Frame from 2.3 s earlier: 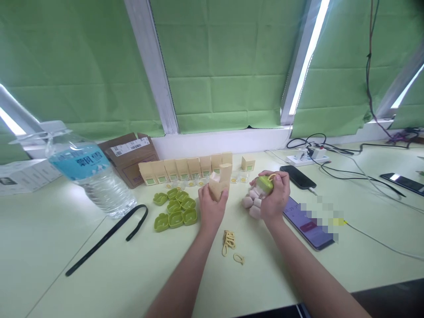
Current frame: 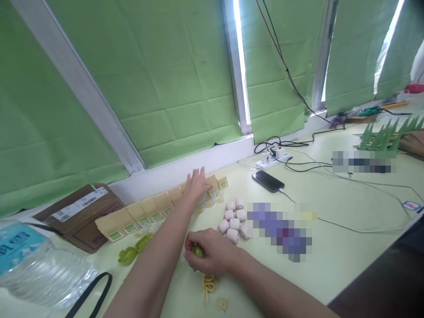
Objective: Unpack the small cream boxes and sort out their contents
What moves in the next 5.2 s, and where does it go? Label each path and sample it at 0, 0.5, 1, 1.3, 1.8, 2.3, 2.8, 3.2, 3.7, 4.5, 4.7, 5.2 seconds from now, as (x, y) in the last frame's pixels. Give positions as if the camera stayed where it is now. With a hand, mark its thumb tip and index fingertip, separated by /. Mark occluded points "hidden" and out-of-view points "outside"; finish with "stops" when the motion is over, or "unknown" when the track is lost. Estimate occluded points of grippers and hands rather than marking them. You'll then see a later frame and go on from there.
small green plastic tray: (197, 251) (200, 245) (211, 223) (204, 224) (192, 225) (192, 236) (200, 231) (200, 230) (204, 221) (202, 239) (202, 240) (204, 246)
clear plastic lid with yellow spot: hidden hidden hidden hidden (190, 232) (192, 243) (193, 242) (194, 240) (195, 239) (193, 236) (194, 236) (192, 218)
left hand: (210, 185)/(204, 168) (209, 181)/(209, 168) (206, 227)/(207, 214) (209, 231)/(203, 216) (181, 227)/(188, 224) (185, 227)/(193, 228) (195, 225)/(199, 224) (194, 225)/(201, 226) (186, 224)/(195, 224) (187, 226)/(189, 227) (189, 225)/(195, 225) (189, 218)/(191, 224)
right hand: (189, 256)/(189, 256) (192, 249)/(192, 252) (208, 214)/(209, 218) (205, 217)/(203, 218) (202, 228)/(195, 211) (198, 227)/(197, 230) (202, 220)/(202, 225) (203, 218)/(203, 225) (209, 210)/(207, 214) (201, 225)/(201, 233) (200, 227)/(200, 234) (196, 241)/(195, 253)

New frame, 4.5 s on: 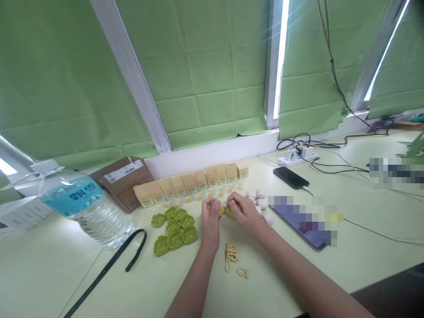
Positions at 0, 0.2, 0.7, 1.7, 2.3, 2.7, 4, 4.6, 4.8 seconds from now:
small green plastic tray: (230, 213) (230, 214) (236, 217) (237, 214) (233, 222) (236, 214) (215, 201) (214, 202) hidden
clear plastic lid with yellow spot: (221, 209) (220, 210) (220, 195) (250, 179) (249, 182) stops
left hand: (217, 200)/(216, 202) (217, 200)/(220, 202) (219, 194)/(217, 200) (249, 183)/(246, 184) (250, 188)/(251, 191) (233, 185)/(235, 188) (219, 203)/(216, 195) (219, 201)/(221, 199) (219, 201)/(223, 204)
right hand: (230, 201)/(229, 208) (229, 202)/(227, 209) (226, 213)/(224, 222) (227, 218)/(228, 223) (224, 225)/(225, 232) (227, 214)/(223, 222) (222, 208)/(219, 194) (222, 208)/(218, 197) (221, 208)/(218, 199)

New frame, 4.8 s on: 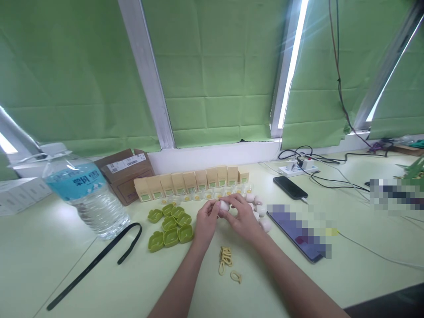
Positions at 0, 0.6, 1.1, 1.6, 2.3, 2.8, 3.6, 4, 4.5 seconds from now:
rounded white squishy toy: (224, 207) (225, 207) (223, 207) (221, 206) (223, 205) (225, 202) (239, 191) (241, 198) hidden
left hand: (220, 202)/(222, 206) (220, 205)/(224, 207) (221, 206)/(224, 203) (219, 207)/(222, 201) (218, 203)/(221, 200) (222, 206)/(224, 206) (240, 224)/(239, 213) (238, 221)/(240, 219) (244, 235)/(243, 221)
right hand: (221, 210)/(219, 200) (224, 211)/(220, 204) (228, 211)/(218, 204) (230, 212)/(216, 204) (229, 208)/(218, 200) (228, 206)/(222, 197) (237, 195)/(237, 184) (241, 200)/(239, 193) (241, 203)/(237, 198)

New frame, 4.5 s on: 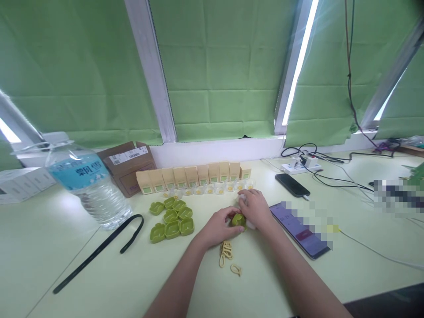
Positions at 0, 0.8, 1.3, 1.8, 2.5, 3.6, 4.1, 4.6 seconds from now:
small green plastic tray: (238, 221) (221, 197) (225, 191) stops
yellow cord loop: hidden (217, 207) (221, 199) (224, 197) (221, 199) (221, 202) (221, 201) (222, 199)
left hand: (244, 229)/(244, 216) (215, 194)/(220, 194) (225, 199)/(222, 194) (226, 199)/(224, 196) (224, 199)/(221, 198) (225, 201)/(224, 202) (224, 200)/(224, 199) (224, 199)/(222, 196)
right hand: (242, 199)/(238, 194) (224, 205)/(224, 201) (229, 198)/(228, 197) (233, 196)/(229, 194) (230, 198)/(228, 194) (230, 200)/(226, 196) (230, 199)/(226, 194) (232, 197)/(228, 192)

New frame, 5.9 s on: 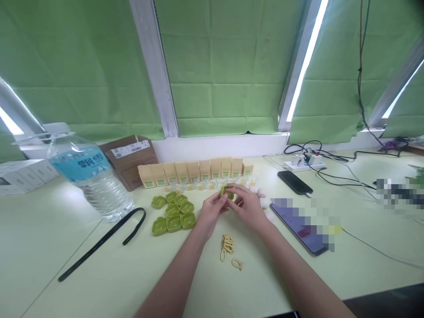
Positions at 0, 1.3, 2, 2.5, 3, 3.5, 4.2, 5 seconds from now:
small green plastic tray: (226, 193) (230, 192) (212, 190) (216, 191) (217, 191) stops
yellow cord loop: hidden (234, 190) (218, 217) (225, 234) (223, 236) (222, 239) (219, 243) (219, 243)
yellow cord loop: (237, 264) (237, 264) (237, 264) (237, 264) (237, 264) (237, 264) (237, 264) (235, 250)
left hand: (228, 195)/(230, 192) (232, 200)/(228, 188) (212, 189)/(211, 190) (215, 190)/(212, 190) (215, 190)/(214, 193) (216, 190)/(214, 193) (217, 192)/(215, 193) (218, 192)/(217, 191)
right hand: (228, 199)/(224, 192) (232, 196)/(234, 199) (224, 219)/(224, 220) (233, 236)/(235, 239) (229, 232)/(229, 236) (228, 234)/(222, 240) (229, 232)/(232, 239) (243, 246)/(236, 249)

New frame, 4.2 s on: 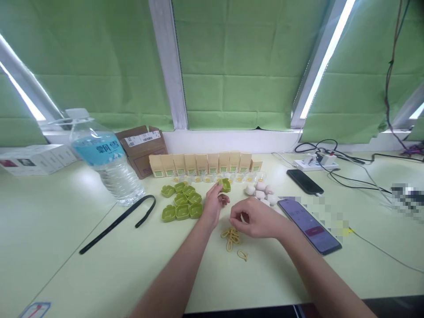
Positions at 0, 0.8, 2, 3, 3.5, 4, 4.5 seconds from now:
small green plastic tray: (226, 185) (228, 186) (170, 194) (169, 191) stops
yellow cord loop: (242, 255) (241, 242) stops
left hand: (225, 185)/(223, 186) (226, 185)/(225, 184) (185, 192)/(175, 199) (169, 191)/(170, 191) (230, 184)/(232, 188) (228, 188)/(231, 196) (233, 195)/(237, 202)
right hand: (236, 224)/(239, 231) (250, 239)/(242, 241) (233, 204)/(228, 206) (230, 205)/(225, 207) (230, 206)/(227, 210) (234, 193)/(231, 199) (260, 157)/(258, 155)

